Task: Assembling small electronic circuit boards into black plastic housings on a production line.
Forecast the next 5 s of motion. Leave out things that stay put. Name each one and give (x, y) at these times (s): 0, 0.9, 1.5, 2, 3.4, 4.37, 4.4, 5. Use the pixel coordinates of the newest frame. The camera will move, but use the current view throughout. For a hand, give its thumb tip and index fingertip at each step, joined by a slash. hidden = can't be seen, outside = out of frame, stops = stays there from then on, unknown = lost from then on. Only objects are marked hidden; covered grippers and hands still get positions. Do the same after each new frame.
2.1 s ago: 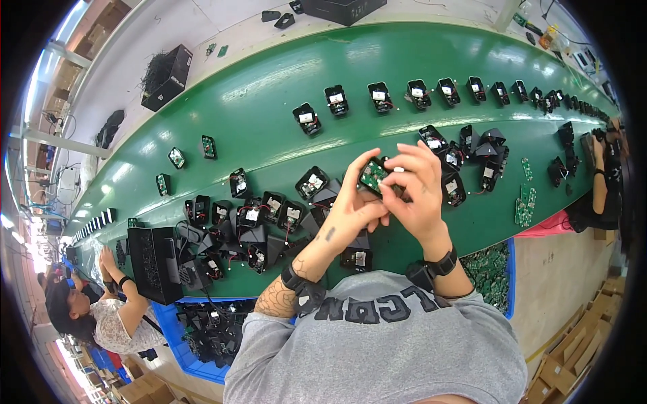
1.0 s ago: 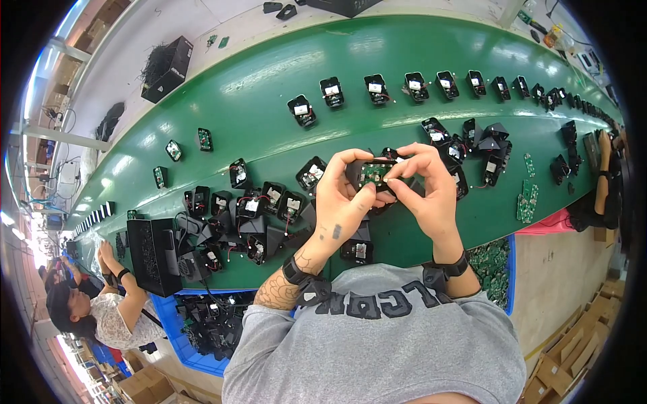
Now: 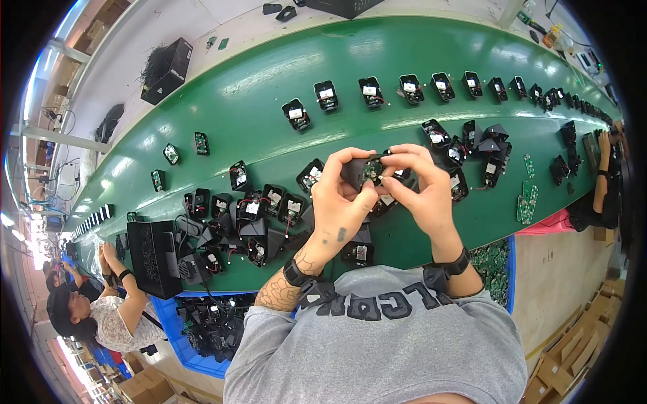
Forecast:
black housing with green circuit board: (365, 173) (367, 172) (374, 173) (382, 181) (384, 186) (385, 185) (386, 186) (392, 195)
left hand: (374, 184)/(366, 154) (371, 178)/(362, 154) (374, 181)/(366, 154) (384, 188)/(373, 160) (391, 199)/(386, 166) (376, 186)/(377, 160) (379, 188)/(379, 162) (390, 193)/(385, 167)
right hand: (389, 186)/(389, 170) (382, 181)/(385, 177) (394, 193)/(389, 186) (399, 192)/(405, 190) (411, 196)/(416, 191) (420, 170)/(411, 155) (412, 178)/(402, 162) (401, 197)/(391, 172)

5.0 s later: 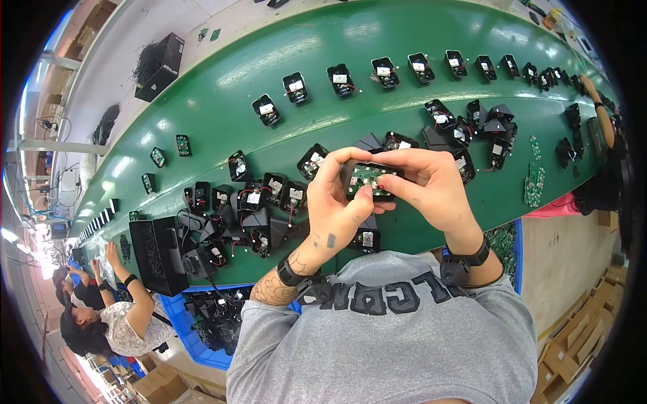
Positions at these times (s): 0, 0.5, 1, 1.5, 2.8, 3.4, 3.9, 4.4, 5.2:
black housing with green circuit board: (372, 182) (378, 184) (381, 177) (374, 172) (214, 137) (217, 131) stops
black housing with red wires: (266, 110) (266, 110) (266, 110) (266, 110) (266, 110) (296, 104) (338, 78) (421, 175) (417, 180)
green circuit board: hidden hidden hidden hidden hidden (535, 184) (525, 173) (478, 189) (439, 199)
left hand: (369, 180)/(365, 153) (365, 180)/(382, 169) (379, 181)/(381, 154) (367, 174)/(370, 150) (211, 127)/(209, 119) (265, 115)/(251, 104) (254, 104)/(259, 83) (404, 195)/(393, 140) (410, 195)/(390, 140)
right hand: (383, 183)/(372, 159) (408, 191)/(401, 182) (400, 184)/(401, 173) (448, 163)/(435, 152) (545, 200)/(543, 195) (529, 187)/(538, 184) (535, 178)/(532, 162) (485, 182)/(479, 150) (441, 181)/(430, 165)

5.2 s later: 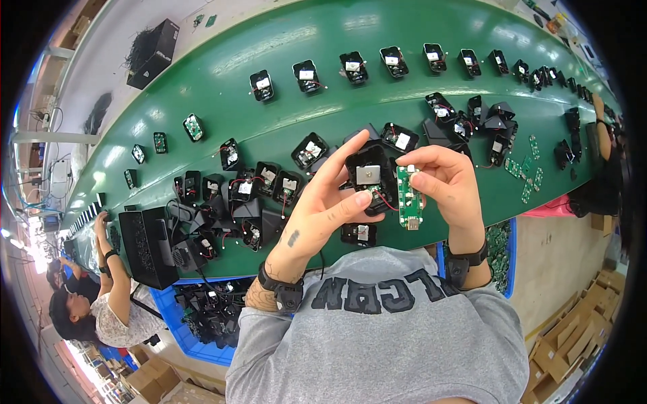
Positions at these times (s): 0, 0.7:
black housing with red wires: (371, 179) (354, 180)
left hand: (373, 194)/(357, 135) (360, 190)/(350, 133)

